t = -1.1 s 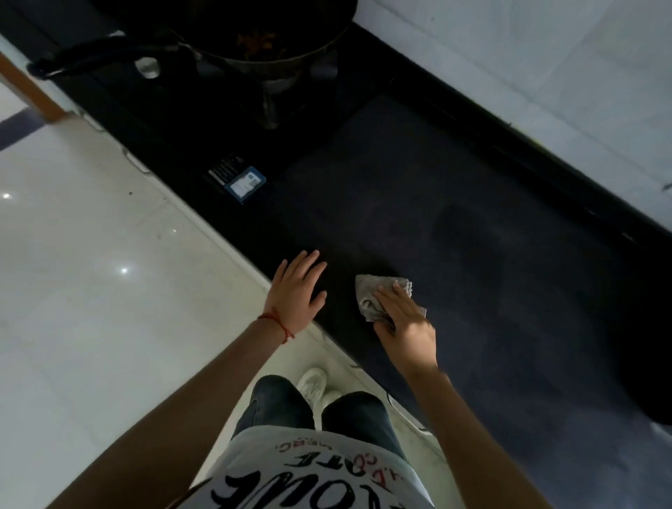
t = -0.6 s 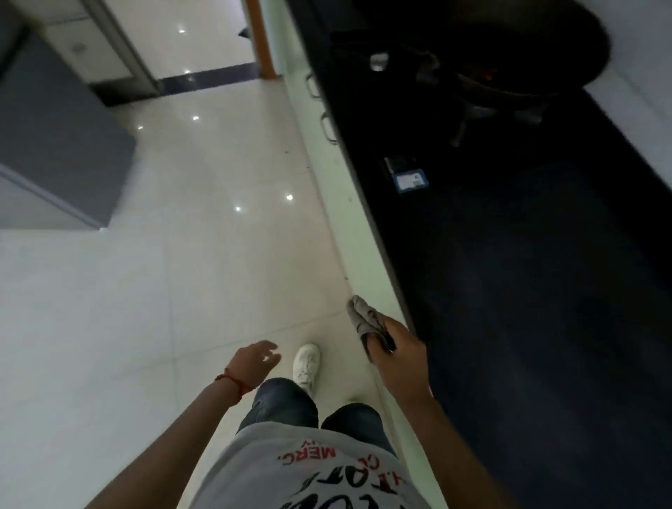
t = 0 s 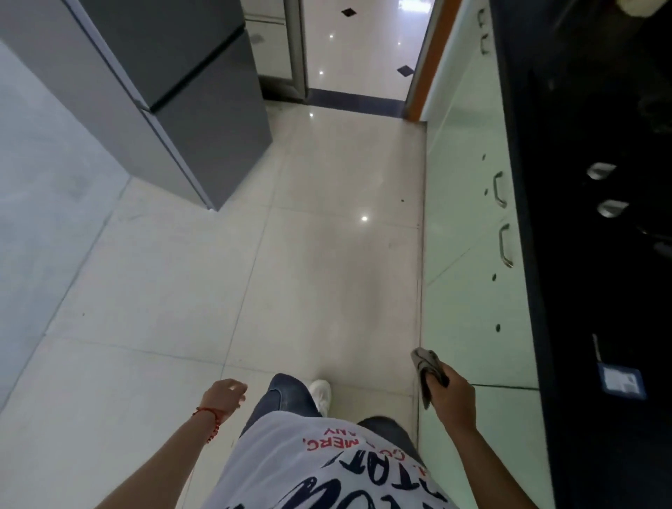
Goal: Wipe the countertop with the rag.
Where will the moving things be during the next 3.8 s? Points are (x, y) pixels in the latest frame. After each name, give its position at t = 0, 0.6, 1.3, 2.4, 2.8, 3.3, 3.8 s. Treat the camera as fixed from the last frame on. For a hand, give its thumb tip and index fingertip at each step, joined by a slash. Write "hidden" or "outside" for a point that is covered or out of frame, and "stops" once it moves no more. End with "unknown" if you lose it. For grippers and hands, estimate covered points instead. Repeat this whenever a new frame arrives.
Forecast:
gray rag: (427, 370) (436, 234) (414, 93) outside outside outside (638, 19)
left hand: (244, 389)/(246, 397) (306, 205)/(306, 216) (300, 96)/(299, 108) outside outside (524, 4)/(532, 8) (522, 7)/(534, 7)
right hand: (427, 371)/(427, 362) (437, 228)/(434, 235) (415, 86)/(415, 91) outside outside outside (621, 23)/(641, 19)

